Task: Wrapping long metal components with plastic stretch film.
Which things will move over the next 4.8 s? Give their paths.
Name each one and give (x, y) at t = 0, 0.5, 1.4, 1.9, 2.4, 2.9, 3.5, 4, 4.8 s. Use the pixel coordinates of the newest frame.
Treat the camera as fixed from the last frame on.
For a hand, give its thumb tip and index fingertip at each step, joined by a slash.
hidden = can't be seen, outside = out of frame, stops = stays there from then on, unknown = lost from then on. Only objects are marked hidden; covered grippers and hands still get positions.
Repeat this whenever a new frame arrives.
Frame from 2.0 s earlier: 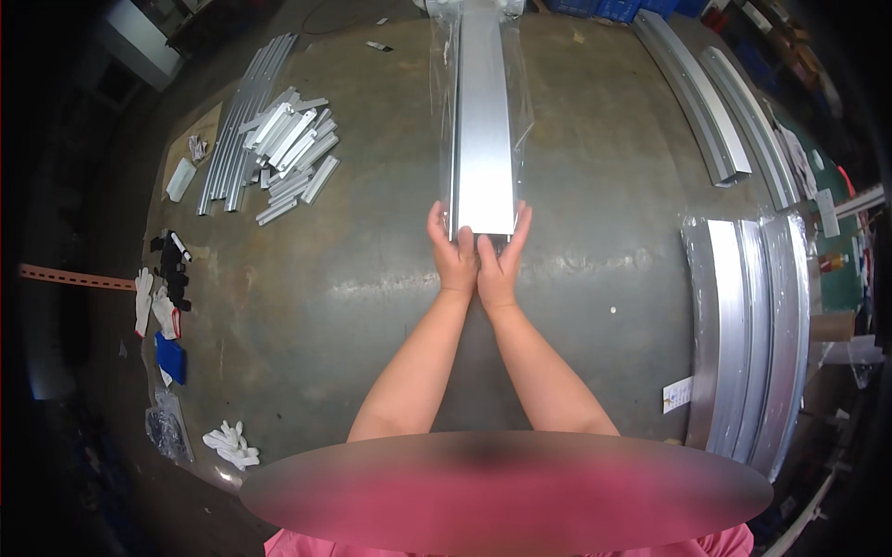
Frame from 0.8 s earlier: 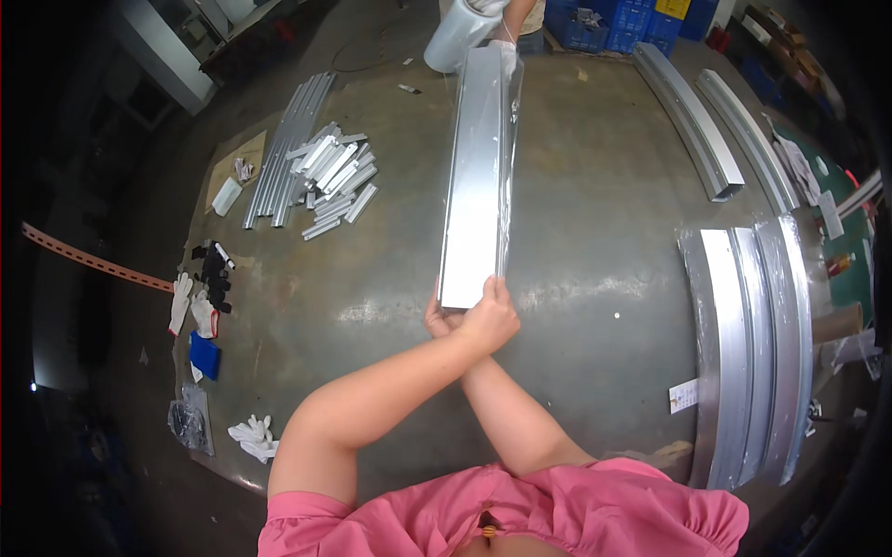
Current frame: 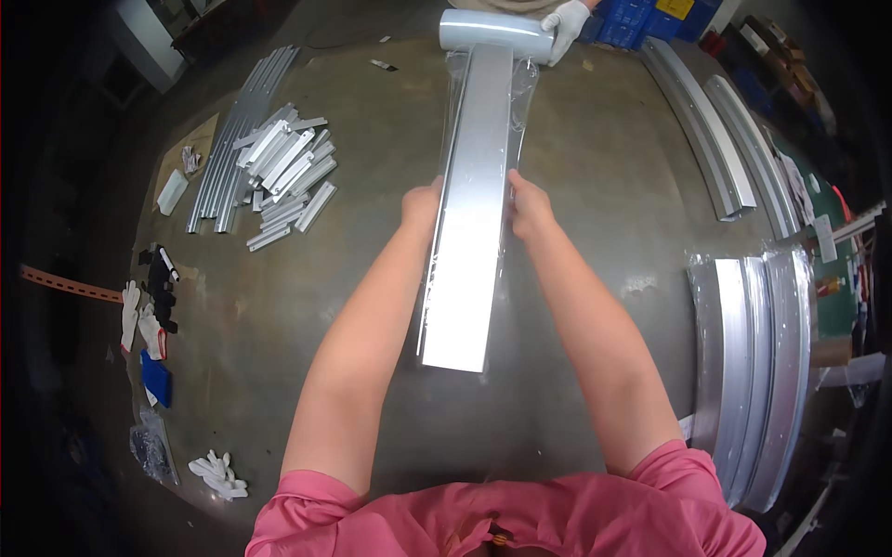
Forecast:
long silver metal tube: (472, 202) (471, 203) (467, 203) (468, 198) (467, 217) (467, 217) (474, 228) (468, 247) (488, 289)
roll of clear stretch film: (495, 35) (495, 35) (495, 35) (495, 35) (495, 35) (489, 89) (486, 145) (479, 166) (479, 283)
left hand: (436, 181)/(434, 191) (429, 181)/(426, 182) (422, 287)/(436, 268) (421, 168)/(438, 162) (418, 181)/(407, 171) (433, 173)/(396, 141) (466, 390)/(494, 359) (472, 370)/(491, 337) (362, 256)/(363, 271)
right hand: (517, 173)/(507, 185) (526, 178)/(525, 181) (499, 294)/(500, 267) (519, 158)/(505, 159) (537, 185)/(552, 179) (557, 116)/(572, 113) (591, 130)/(575, 141) (553, 203)/(556, 192) (582, 321)/(577, 302)

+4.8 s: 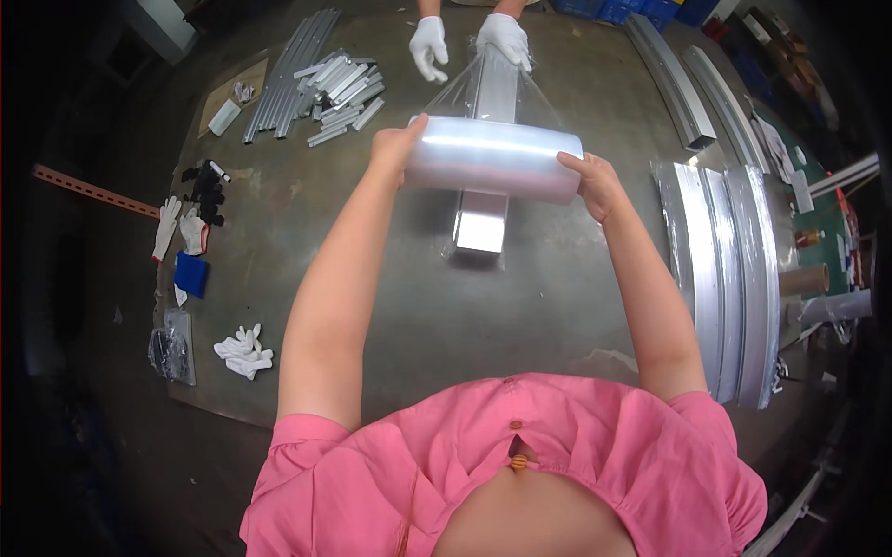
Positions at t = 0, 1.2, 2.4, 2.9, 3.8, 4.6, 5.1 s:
roll of clear stretch film: (493, 159) (469, 309) (450, 248) (472, 288) (504, 89) hidden hidden
left hand: (422, 119)/(416, 140) (414, 289)/(408, 294) (523, 278)/(518, 276) (485, 314)/(466, 303) (436, 59)/(437, 71) (454, 182)/(459, 201) (462, 192)/(455, 210)
right hand: (563, 161)/(561, 161) (540, 293)/(533, 307) (476, 363)/(472, 367) (531, 298)/(522, 291) (568, 84)/(562, 86) (535, 184)/(529, 204) (531, 186)/(529, 210)

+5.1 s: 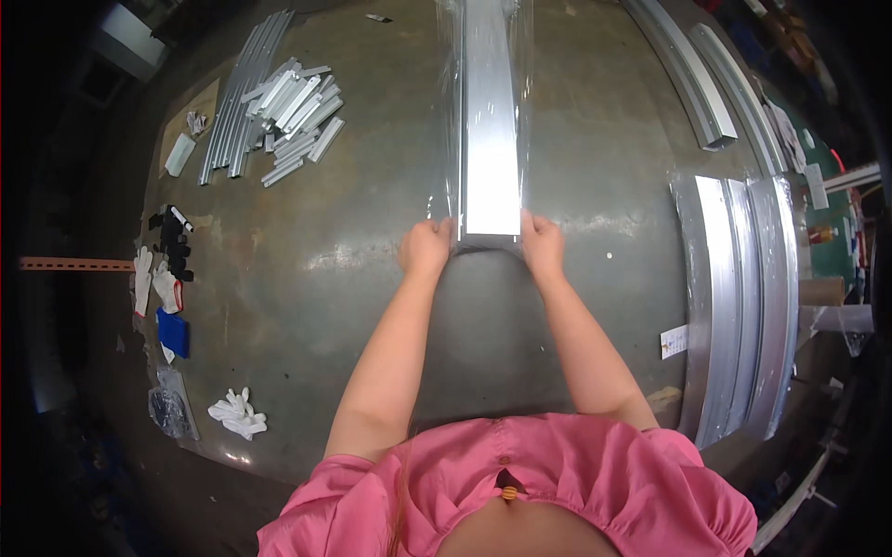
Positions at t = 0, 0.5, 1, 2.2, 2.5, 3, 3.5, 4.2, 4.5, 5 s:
long silver metal tube: (491, 114) (491, 114) (487, 103) (492, 113) (493, 115) (473, 256) (438, 353) (441, 341) (455, 317) (451, 319)
left hand: (445, 223)/(438, 245) (446, 223)/(434, 239) (471, 194)/(439, 180) unknown
right hand: (526, 211)/(525, 239) (515, 230)/(526, 246) (512, 215)/(521, 195) unknown

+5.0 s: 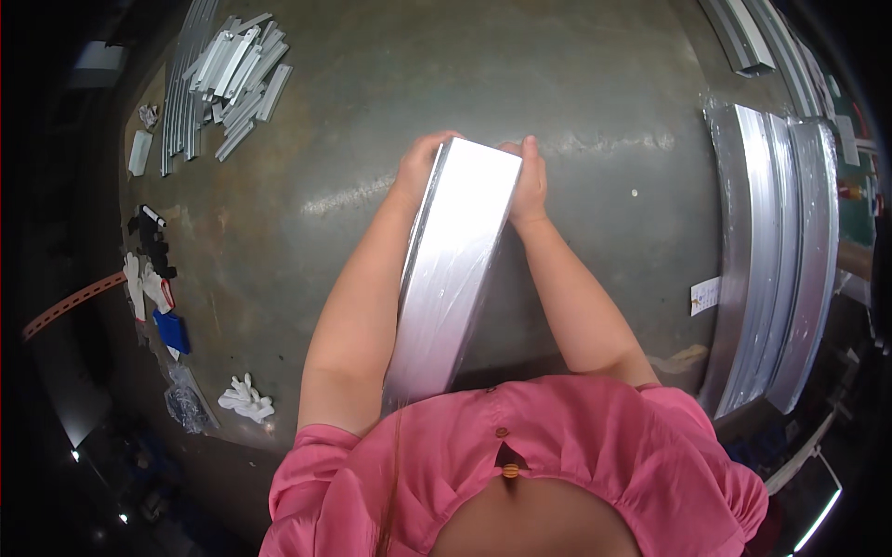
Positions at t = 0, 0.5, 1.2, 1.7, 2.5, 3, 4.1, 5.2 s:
long silver metal tube: (446, 272) (422, 304) (428, 307) (483, 335) (781, 306) (789, 270) (786, 277) hidden
film-wrapped silver metal tube: (813, 258) (813, 258) (813, 258) (813, 258) (813, 258) (813, 258) (815, 277) (814, 272)
left hand: (445, 142)/(460, 146) (382, 287)/(398, 270) (364, 458)/(385, 441) (324, 458)/(343, 442) (793, 310)/(762, 257) (786, 257)/(754, 220) (790, 282)/(772, 236) unknown
right hand: (529, 144)/(489, 157) (488, 245)/(492, 214) (471, 347)/(391, 368) (510, 409)/(428, 414) (785, 339)/(802, 292) (788, 294)/(808, 263) (799, 278)/(815, 234) (801, 261)/(813, 234)

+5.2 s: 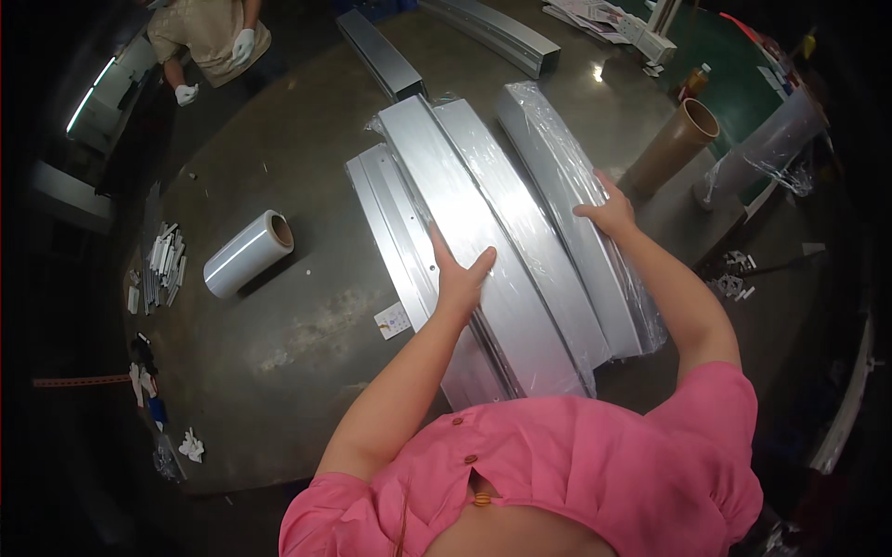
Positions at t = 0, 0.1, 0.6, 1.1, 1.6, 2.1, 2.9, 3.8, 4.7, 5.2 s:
long silver metal tube: hidden hidden (476, 247) (499, 226) (583, 198) (560, 196) (572, 177) stops
roll of clear stretch film: (248, 253) (248, 253) (248, 253) (248, 253) (248, 253) (248, 253) (260, 264) (268, 284) (228, 235) (225, 197)
film-wrapped silver metal tube: (585, 209) (581, 209) (564, 199) (564, 199) hidden hidden hidden hidden hidden hidden
right hand: (585, 212)/(597, 171) (577, 215)/(588, 173) (541, 236)/(552, 200) (537, 288)/(537, 209) (600, 228)/(598, 169) (555, 241)/(542, 188) (304, 238)/(312, 241) (302, 267)/(318, 261) (261, 200)/(268, 197) (253, 163)/(260, 158)

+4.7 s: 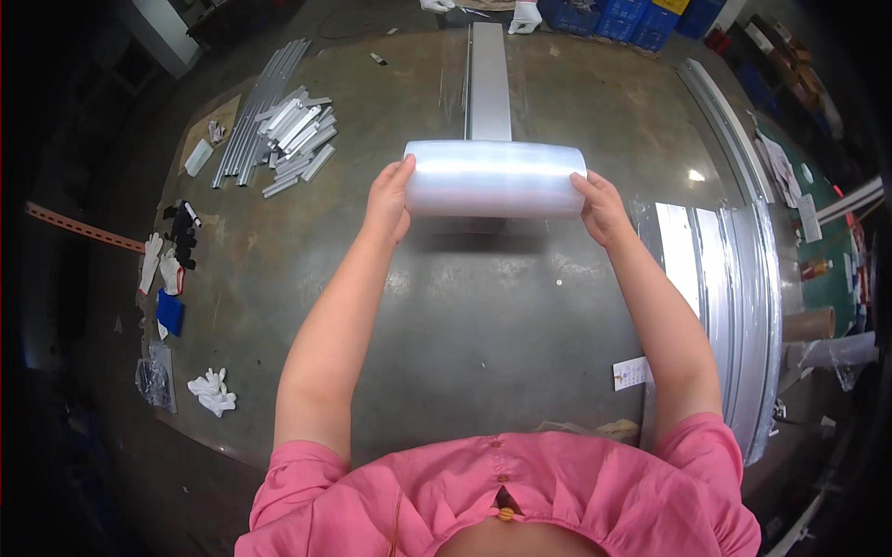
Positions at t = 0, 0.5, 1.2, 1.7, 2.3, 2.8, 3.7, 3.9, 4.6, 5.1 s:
roll of clear stretch film: (493, 178) (488, 123) (486, 101) (483, 83) stops
left hand: (407, 159)/(416, 164) (411, 110)/(419, 113) (415, 85)/(416, 87) (422, 85)/(417, 80) (415, 136)/(426, 147) (434, 189)/(441, 203) (440, 227)/(425, 224) (429, 208)/(418, 206) (436, 200)/(428, 212) (452, 203)/(452, 207)
right hand: (576, 177)/(567, 173) (563, 121)/(555, 117) (552, 80)/(550, 85) (549, 86)/(549, 79) (552, 105)/(556, 103) (531, 182)/(525, 194) (531, 224)/(543, 222) (535, 216)/(542, 218) (538, 208)/(537, 215) (518, 209)/(513, 207)

